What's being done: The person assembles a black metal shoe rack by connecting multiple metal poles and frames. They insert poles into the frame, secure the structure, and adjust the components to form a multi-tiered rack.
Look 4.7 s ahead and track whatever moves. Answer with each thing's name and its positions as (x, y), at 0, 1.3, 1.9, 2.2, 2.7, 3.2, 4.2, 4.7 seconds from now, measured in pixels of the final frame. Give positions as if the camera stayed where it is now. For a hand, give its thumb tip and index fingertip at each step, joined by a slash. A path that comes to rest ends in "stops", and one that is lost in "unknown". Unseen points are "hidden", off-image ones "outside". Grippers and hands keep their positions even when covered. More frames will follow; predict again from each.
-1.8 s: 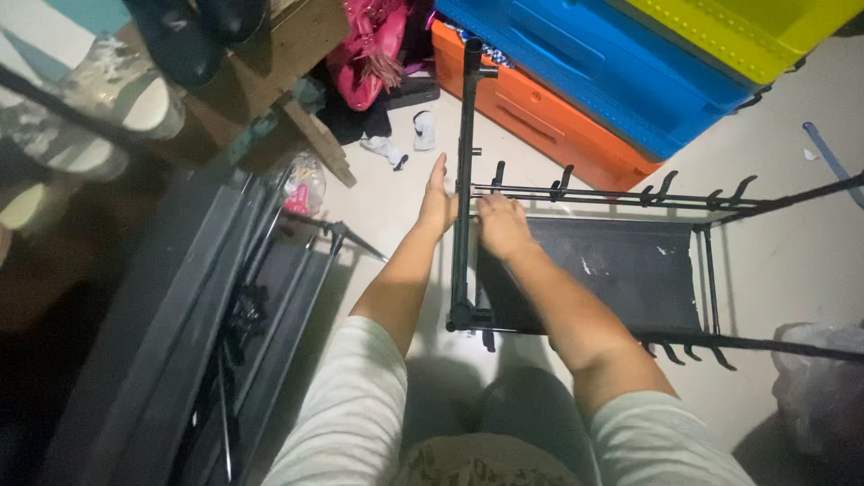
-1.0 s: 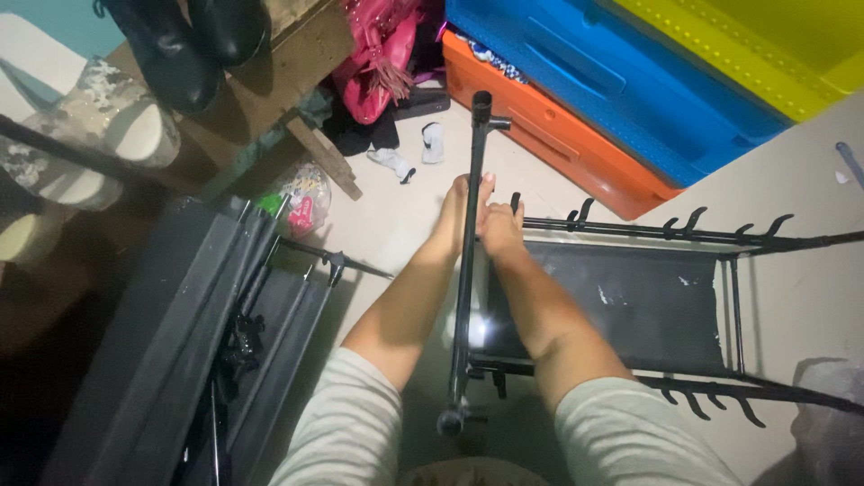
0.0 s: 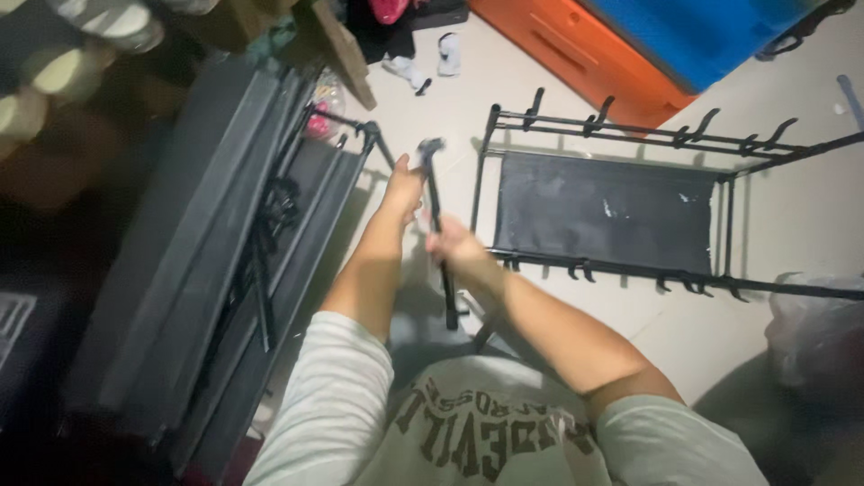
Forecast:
black rack section with fabric shelf and hooks: (605, 213) (605, 213) (605, 213) (605, 213) (605, 213) (612, 217) (571, 183) (522, 162)
black ladder-shaped side frame: (437, 229) (331, 266) (231, 204) (217, 202) (225, 203) stops
short black pole: (803, 277) (803, 277) (803, 277) (803, 277) (803, 277) (803, 277) (813, 275) (651, 266)
black H-shaped pole frame: hidden hidden hidden hidden outside outside (790, 200) (713, 160)
left hand: (422, 166)/(412, 156) (216, 255)/(235, 210) (226, 298)/(183, 298) (250, 304)/(202, 308) (362, 246)/(331, 220) (500, 271)/(499, 259) (499, 241)/(485, 207) (638, 254)/(606, 261)
right hand: (425, 236)/(419, 217) (459, 181)/(448, 188) (362, 185)/(379, 126) (364, 191)/(364, 161) (537, 236)/(539, 211) (596, 281)/(606, 251) (705, 280)/(712, 277) (547, 255)/(560, 239)

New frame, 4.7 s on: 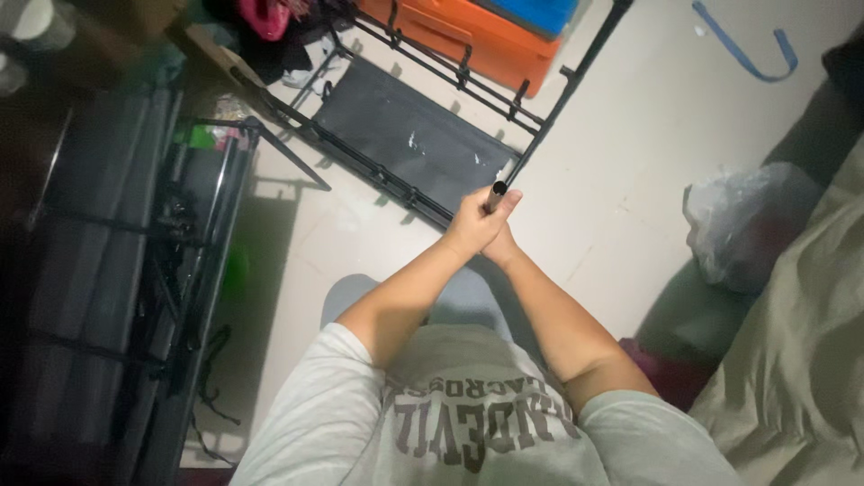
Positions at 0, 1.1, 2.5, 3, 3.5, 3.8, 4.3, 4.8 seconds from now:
black rack section with fabric shelf and hooks: (412, 139) (382, 146) (377, 132) (362, 137) (366, 118) (365, 134) stops
short black pole: (494, 197) (544, 46) (544, 32) (543, 20) outside outside outside (160, 146)
short black pole with connector: hidden (556, 52) (555, 27) (557, 34) outside outside outside (184, 124)
black H-shaped pole frame: (567, 92) (498, 177) hidden (484, 168) (504, 140) (480, 138) stops
left hand: (520, 194)/(499, 209) (552, 77)/(545, 63) (561, 47)/(549, 44) (559, 63)/(559, 50) outside outside outside (234, 151)/(212, 136)
right hand: (463, 220)/(472, 203) (531, 105)/(534, 85) (511, 93)/(516, 76) (518, 100)/(521, 85) (533, 75)/(536, 55) (533, 15)/outside (370, 57)/(359, 24) (255, 183)/(239, 159)

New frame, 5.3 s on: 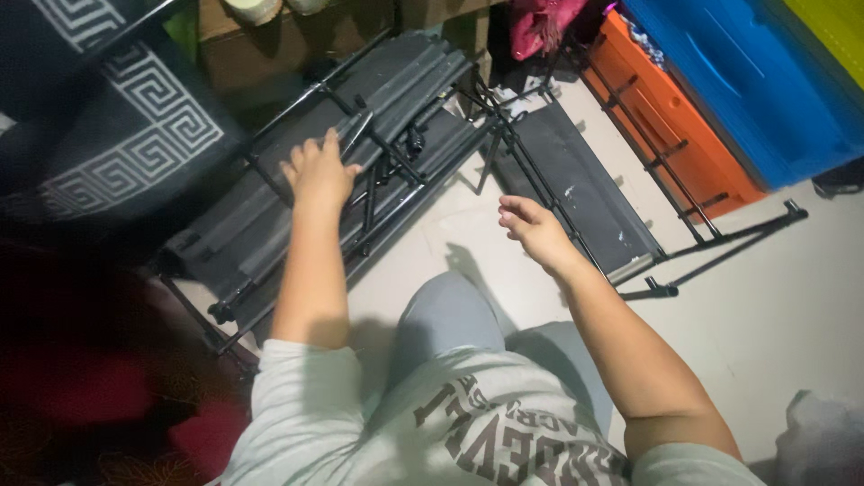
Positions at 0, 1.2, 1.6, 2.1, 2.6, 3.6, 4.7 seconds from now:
black rack section with fabric shelf and hooks: (570, 192) (588, 193) (590, 198) (586, 203) (595, 221) (658, 246) (582, 225)
short black pole: (337, 142) (312, 143) stops
short black pole with connector: (354, 140) (325, 154) stops
black H-shaped pole frame: (729, 252) (730, 254) (821, 244) (852, 250) (842, 285) (847, 106) outside
left hand: (355, 169)/(329, 132) (622, 309)/(623, 287) (695, 288)/(693, 278) (673, 284)/(682, 258) (646, 303)/(645, 288) (585, 211)/(596, 196) (806, 159)/(785, 158)
right hand: (503, 216)/(500, 201) (653, 317)/(648, 309) (610, 326)/(633, 307) (648, 300)/(659, 286) (747, 268)/(716, 270) (773, 252)/(784, 237) (651, 255)/(662, 246)

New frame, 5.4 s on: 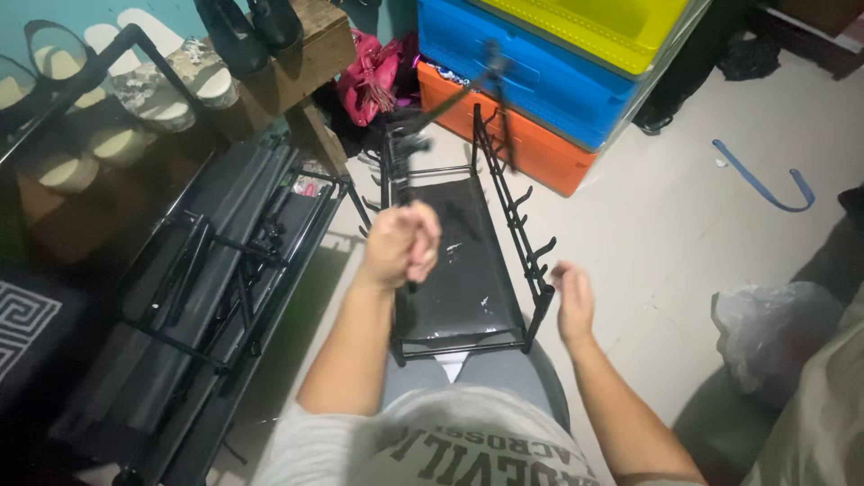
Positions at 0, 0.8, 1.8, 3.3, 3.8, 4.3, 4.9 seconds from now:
black rack section with fabric shelf and hooks: (452, 259) (452, 259) (437, 284) (443, 261) (465, 254) (487, 223) (500, 232)
black H-shaped pole frame: (452, 101) (500, 117) (361, 93) (249, 239) stops
left hand: (403, 211)/(433, 233) (406, 184)/(366, 156) (495, 165)/(479, 121) (346, 244)/(330, 224) (413, 276)/(427, 282) (508, 258)/(514, 259) (450, 268)/(448, 262)
right hand: (571, 273)/(558, 266) (590, 166)/(599, 133) (462, 229)/(455, 203) (526, 261)/(529, 239) (530, 268)/(537, 249) (516, 288)/(521, 282) (683, 218)/(679, 238)

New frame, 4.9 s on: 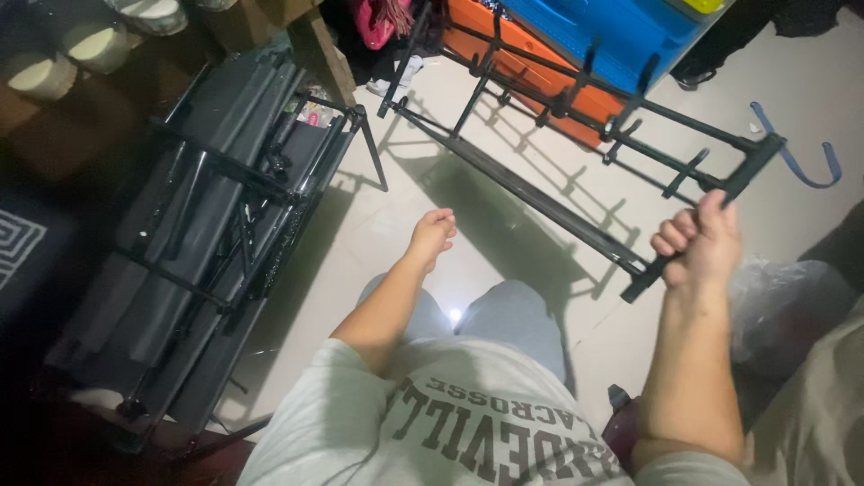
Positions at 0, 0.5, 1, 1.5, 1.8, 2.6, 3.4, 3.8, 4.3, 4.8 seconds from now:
black rack section with fabric shelf and hooks: (520, 186) (535, 212) (562, 230) (556, 235) (562, 231) (550, 175) (584, 200) (599, 212) (592, 201) (606, 185)
left hand: (453, 220)/(451, 213) (472, 213)/(468, 204) (430, 164)/(406, 149) (434, 171)/(426, 171) (445, 186)/(442, 186) (536, 196)/(525, 183) (615, 245)/(605, 220) (596, 236)/(586, 214) (598, 240)/(590, 214) (611, 210)/(601, 187)
right hand: (721, 189)/(712, 210) (749, 226)/(727, 239) (741, 239)/(739, 248) (713, 252)/(739, 257) (584, 179)/(581, 181) (600, 104)/(620, 110) (784, 73)/(772, 92) (828, 65)/(792, 72) (763, 90)/(735, 89) (715, 125)/(743, 104)

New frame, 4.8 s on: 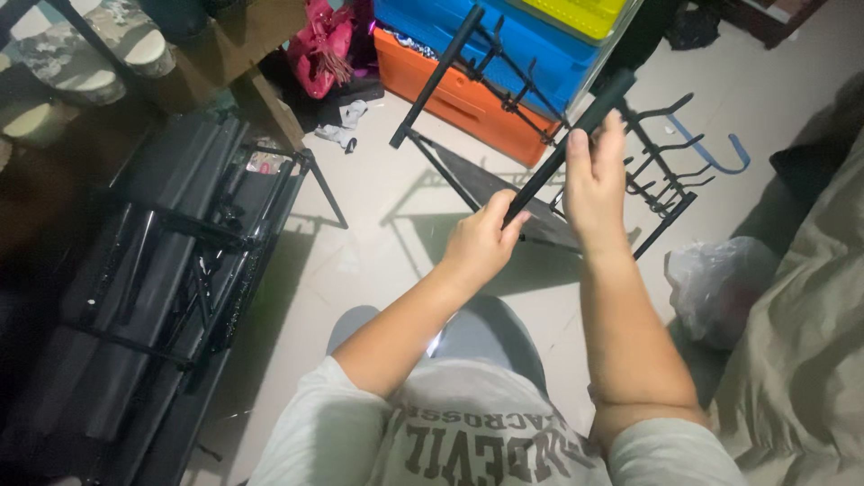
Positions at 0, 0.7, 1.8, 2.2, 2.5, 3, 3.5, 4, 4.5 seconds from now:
black rack section with fabric shelf and hooks: (513, 196) (526, 221) (599, 229) (596, 236) (606, 233) (611, 225) (594, 235) (581, 227) (560, 222)
left hand: (524, 218)/(513, 199) (426, 166)/(405, 150) (471, 235)/(475, 225) (475, 238)/(476, 210) (457, 255)/(460, 241) (484, 293)/(498, 259) (449, 249)/(449, 231) (340, 231)/(334, 214) (292, 269)/(285, 253)
right hand: (583, 135)/(600, 116) (603, 162)/(600, 161) (528, 235)/(535, 235) (462, 254)/(470, 239) (484, 248)/(477, 254) (515, 240)/(515, 247) (568, 246)/(556, 242) (541, 260)/(534, 256) (447, 311)/(445, 310)

